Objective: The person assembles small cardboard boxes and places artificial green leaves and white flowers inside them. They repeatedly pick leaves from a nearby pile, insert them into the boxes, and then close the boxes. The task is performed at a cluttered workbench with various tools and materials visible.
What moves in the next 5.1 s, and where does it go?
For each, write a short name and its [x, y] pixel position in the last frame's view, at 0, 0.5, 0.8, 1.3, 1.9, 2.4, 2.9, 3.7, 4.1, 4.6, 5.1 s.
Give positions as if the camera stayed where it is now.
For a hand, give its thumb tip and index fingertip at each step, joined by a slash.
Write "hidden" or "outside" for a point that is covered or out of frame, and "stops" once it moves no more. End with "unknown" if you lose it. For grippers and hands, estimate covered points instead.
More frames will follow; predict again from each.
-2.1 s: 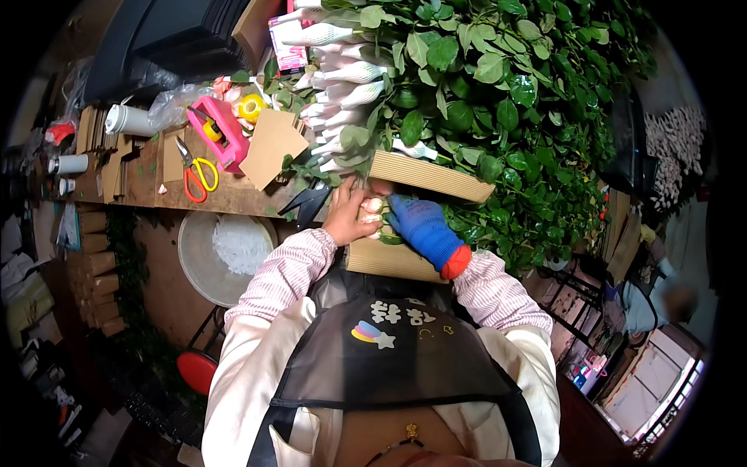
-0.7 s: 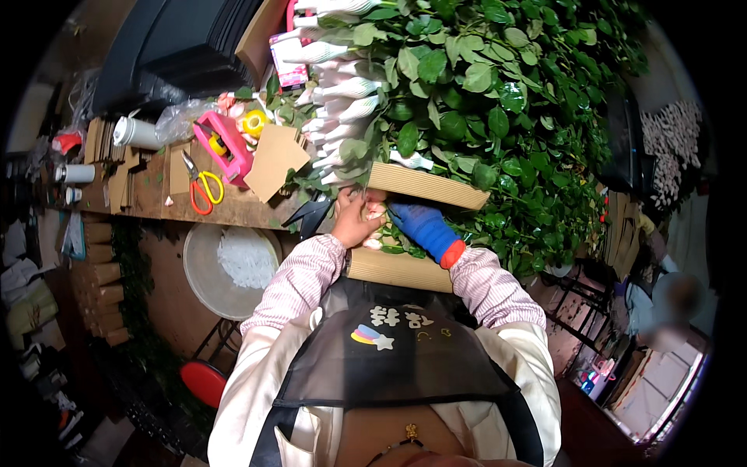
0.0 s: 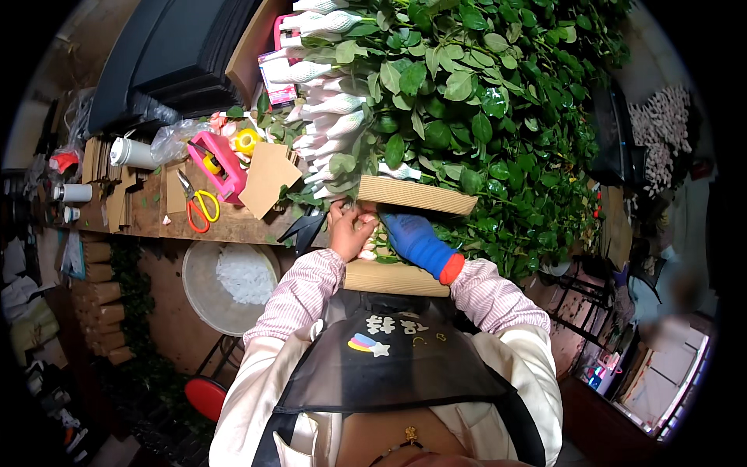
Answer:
large corrugated cardboard sheet: [249, 53] [249, 53] [249, 53] [231, 33] [459, 95] [457, 132] [482, 138] [410, 165] [439, 140] [436, 131] [436, 130]
small flat cardboard piece: [268, 179] [268, 179] [268, 179] [268, 179] [268, 179] [268, 179] [268, 179] [268, 179] [268, 177] [355, 231] [340, 167]
loose green leaf sprig: hidden hidden hidden hidden hidden [300, 199] [300, 199] [300, 199] [329, 225] [370, 260] [334, 193]
bunch of pale pink roses: [375, 233] [380, 230] [383, 234] [382, 234] [375, 246] [369, 256] hidden hidden hidden hidden hidden
left hand: [374, 225]/[364, 213] [378, 220]/[358, 203] [288, 150]/[290, 154] [218, 52]/[215, 59] [377, 251]/[366, 229] [351, 228]/[347, 230] [378, 246]/[385, 231] [388, 244]/[390, 226] [395, 240]/[402, 222] [394, 239]/[402, 223] [389, 237]/[397, 225]
right hand: [387, 228]/[381, 209] [393, 226]/[387, 206] [416, 243]/[413, 219] [405, 254]/[401, 232] [444, 215]/[456, 230] [444, 247]/[457, 249] [396, 258]/[389, 251] [367, 207]/[366, 183] [285, 188]/[272, 176] [374, 249]/[372, 236] [350, 203]/[353, 172]

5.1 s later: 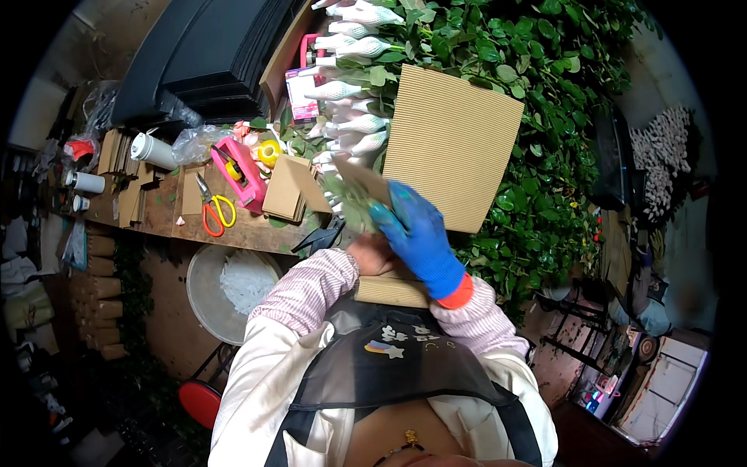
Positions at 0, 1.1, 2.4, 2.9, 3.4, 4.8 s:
large corrugated cardboard sheet: [449, 154] [437, 159] [432, 151] [432, 151] [432, 151] [435, 197]
small flat cardboard piece: [363, 183] [385, 243] [396, 238] stops
loose green leaf sprig: [354, 208] [386, 269] hidden hidden hidden hidden
leafy long-stemmed rose: hidden hidden [403, 257] [402, 271] stops
leafy long-stemmed rose: hidden hidden hidden hidden [556, 194] [418, 265]
left hand: [399, 255]/[407, 244] [373, 253]/[388, 238] [378, 273]/[374, 234] [370, 275]/[376, 259] [371, 275]/[380, 261] [377, 278]/[384, 255]
right hand: [370, 218]/[373, 189] [394, 254]/[407, 259] [490, 263]/[480, 250] [487, 244]/[490, 231] [573, 240]/[574, 235] [486, 193]/[485, 182]

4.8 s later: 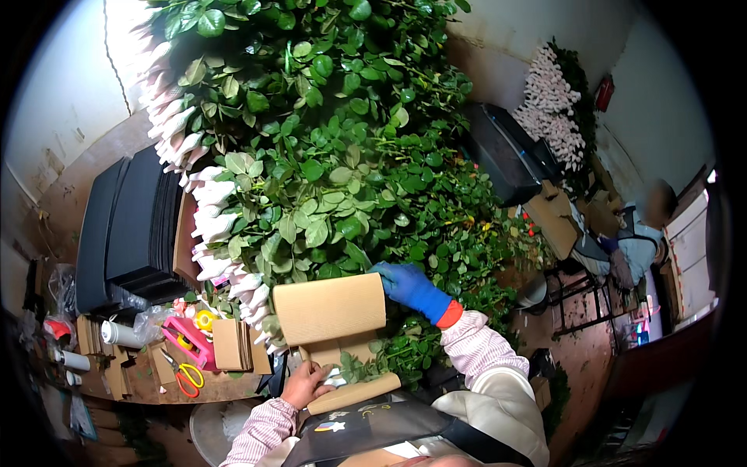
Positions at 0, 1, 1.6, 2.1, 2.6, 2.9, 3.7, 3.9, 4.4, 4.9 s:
leafy long-stemmed rose: hidden [347, 159] [377, 341] [356, 355] stops
leafy long-stemmed rose: hidden hidden hidden [320, 151] [343, 147] [367, 159] hidden hidden hidden hidden
leafy long-stemmed rose: hidden hidden hidden hidden hidden hidden [354, 162] [348, 139] [384, 335] [322, 345]
left hand: [333, 389]/[330, 369] [335, 386]/[334, 365] [330, 378]/[312, 350] [329, 378]/[325, 359] [328, 377]/[324, 358] [326, 373]/[322, 357] [323, 367]/[313, 354] [326, 365]/[314, 355] [325, 364]/[315, 349] [318, 360]/[303, 339]
right hand: [377, 281]/[373, 272] [439, 155]/[425, 137] [464, 306]/[454, 302] [384, 158]/[384, 133] [427, 129]/[413, 114] [449, 155]/[435, 130] [408, 184]/[411, 171] [420, 148]/[419, 135] [439, 309]/[432, 300] [334, 340]/[336, 338]

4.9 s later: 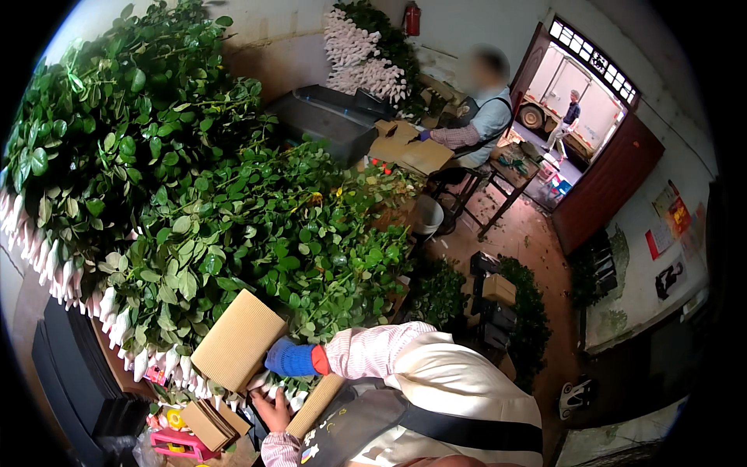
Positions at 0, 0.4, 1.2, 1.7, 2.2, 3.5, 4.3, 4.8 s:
leafy long-stemmed rose: [307, 366] [307, 366] [307, 366] [307, 366] [307, 366] [294, 371] [290, 376] [290, 376]
leafy long-stemmed rose: [275, 376] [274, 374] [272, 368] [274, 372] [273, 376] [257, 384] stops
white foam net bud sleeves: hidden hidden [287, 396] [287, 396] [287, 396] [247, 422] [270, 435] [287, 411]
left hand: [280, 390]/[256, 381] [260, 388]/[265, 388] [264, 381]/[268, 387] [186, 407]/[188, 416] [163, 362]/[159, 376] [250, 411]/[255, 414] [265, 419]/[271, 424] [297, 401]/[301, 407]
right hand: [279, 365]/[280, 363] [284, 359]/[284, 356] [291, 358]/[287, 348] [294, 358]/[288, 347] [299, 360]/[291, 349] [302, 370]/[292, 354] [310, 380]/[307, 371] [316, 383]/[314, 377]

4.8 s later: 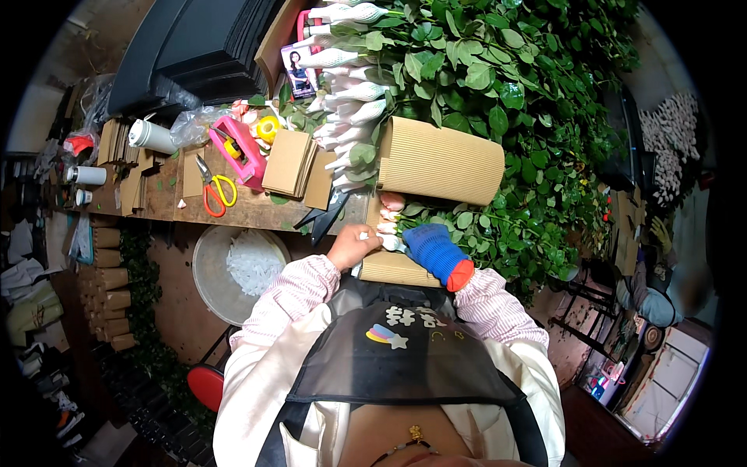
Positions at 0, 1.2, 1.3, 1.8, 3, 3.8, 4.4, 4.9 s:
large corrugated cardboard sheet: [441, 161] [441, 161] [441, 161] [441, 161] [441, 161] [444, 161] [414, 250] [415, 236]
left hand: [380, 240]/[375, 247] [389, 253]/[375, 209] [390, 246]/[376, 205] [392, 239]/[385, 210] [392, 217]/[381, 200] [390, 212]/[383, 195] [405, 239]/[401, 218] [407, 239]/[429, 209]
right hand: [408, 247]/[411, 242] [402, 242]/[406, 231] [401, 240]/[405, 232] [402, 230]/[406, 222] [406, 216]/[403, 204] [507, 181]/[503, 165] [424, 250]/[420, 214] [405, 271]/[394, 250]

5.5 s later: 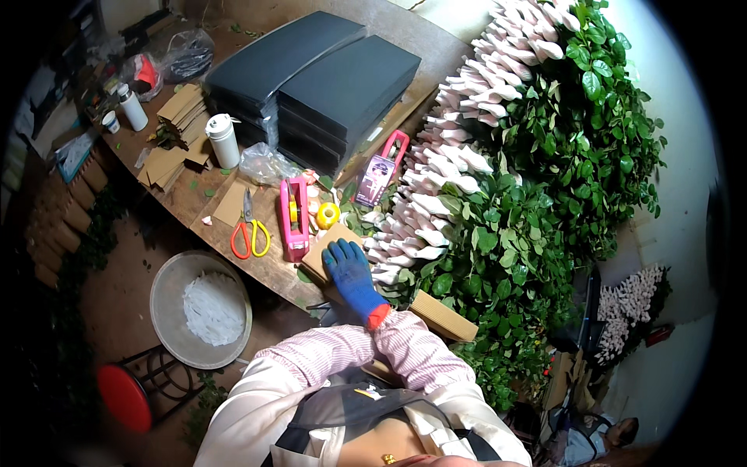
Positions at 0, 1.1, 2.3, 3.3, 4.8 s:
large corrugated cardboard sheet: [379, 369] [399, 358] stops
small flat cardboard piece: [329, 249] [390, 337] [406, 341] stops
left hand: [409, 356]/[425, 340] [371, 334]/[388, 317] [379, 344]/[380, 340] [379, 345]/[382, 341] [381, 356]/[397, 322]
right hand: [333, 267]/[326, 251] [395, 338]/[399, 345] [545, 259]/[549, 247] [519, 213]/[518, 205] [511, 355]/[510, 344]

